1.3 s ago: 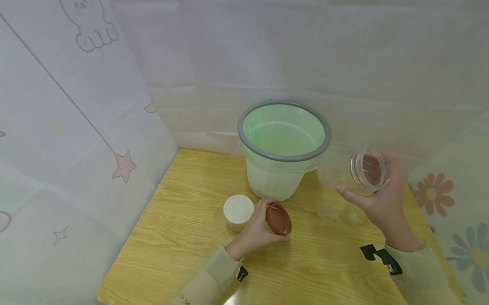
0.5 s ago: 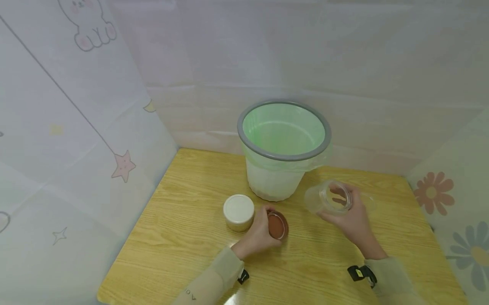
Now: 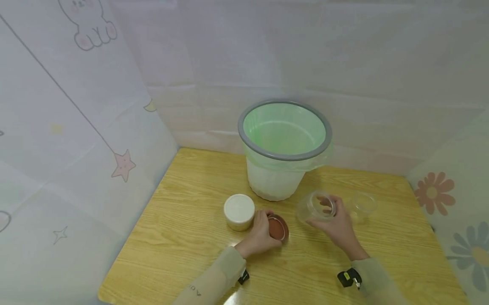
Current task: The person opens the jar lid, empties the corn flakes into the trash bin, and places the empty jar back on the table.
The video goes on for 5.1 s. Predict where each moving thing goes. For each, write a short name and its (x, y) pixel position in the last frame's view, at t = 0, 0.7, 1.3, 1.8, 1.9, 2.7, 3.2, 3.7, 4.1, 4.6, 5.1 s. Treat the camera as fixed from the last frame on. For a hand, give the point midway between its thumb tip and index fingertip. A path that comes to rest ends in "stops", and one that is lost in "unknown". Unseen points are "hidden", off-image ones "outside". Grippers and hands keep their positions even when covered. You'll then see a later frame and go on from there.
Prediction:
clear empty jar: (316, 209) (312, 216) (309, 218) (307, 217) (307, 218) (308, 216) stops
white-lidded jar of corn flakes: (239, 212) (239, 212) (239, 212) (239, 212) (239, 212) (239, 212) (239, 212) (239, 212) (243, 210) (243, 210) (247, 206)
left hand: (283, 227) (282, 227) (278, 221) (280, 222) (280, 222) (289, 215) (272, 201) (259, 207) (252, 208) (250, 206) (255, 202)
right hand: (321, 210) (318, 216) (315, 219) (312, 218) (312, 218) (315, 215) (317, 208) (310, 204) (299, 207) (283, 212) (281, 214)

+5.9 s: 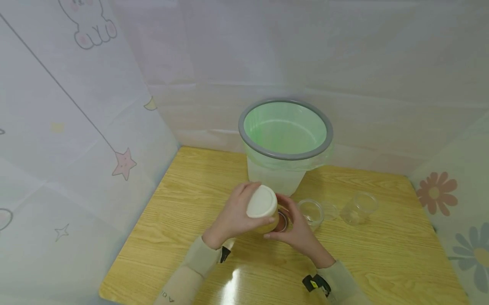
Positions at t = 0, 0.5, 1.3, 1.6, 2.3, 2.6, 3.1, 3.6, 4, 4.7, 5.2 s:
white-lidded jar of corn flakes: (262, 207) (276, 212) (279, 219) (280, 219) (278, 217) (279, 212) (280, 207) (282, 205) (284, 205) (282, 208) (300, 198)
left hand: (273, 203) (286, 211) (288, 220) (292, 220) (292, 216) (293, 211) (292, 206) (292, 203) (289, 203) (293, 208) (285, 205)
right hand: (276, 215) (277, 218) (281, 226) (279, 227) (275, 224) (277, 217) (280, 212) (283, 209) (285, 209) (283, 215) (301, 201)

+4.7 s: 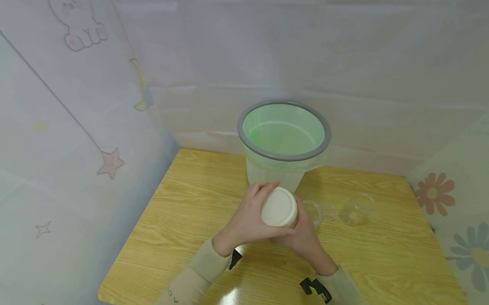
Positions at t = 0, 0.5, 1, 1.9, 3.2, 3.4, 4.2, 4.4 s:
white-lidded jar of corn flakes: (279, 209) (298, 197) (282, 208) (287, 205) (282, 206) (288, 205) (282, 207) (282, 207)
right hand: (281, 216) (299, 202) (286, 213) (290, 210) (286, 213) (290, 209) (287, 212) (287, 213)

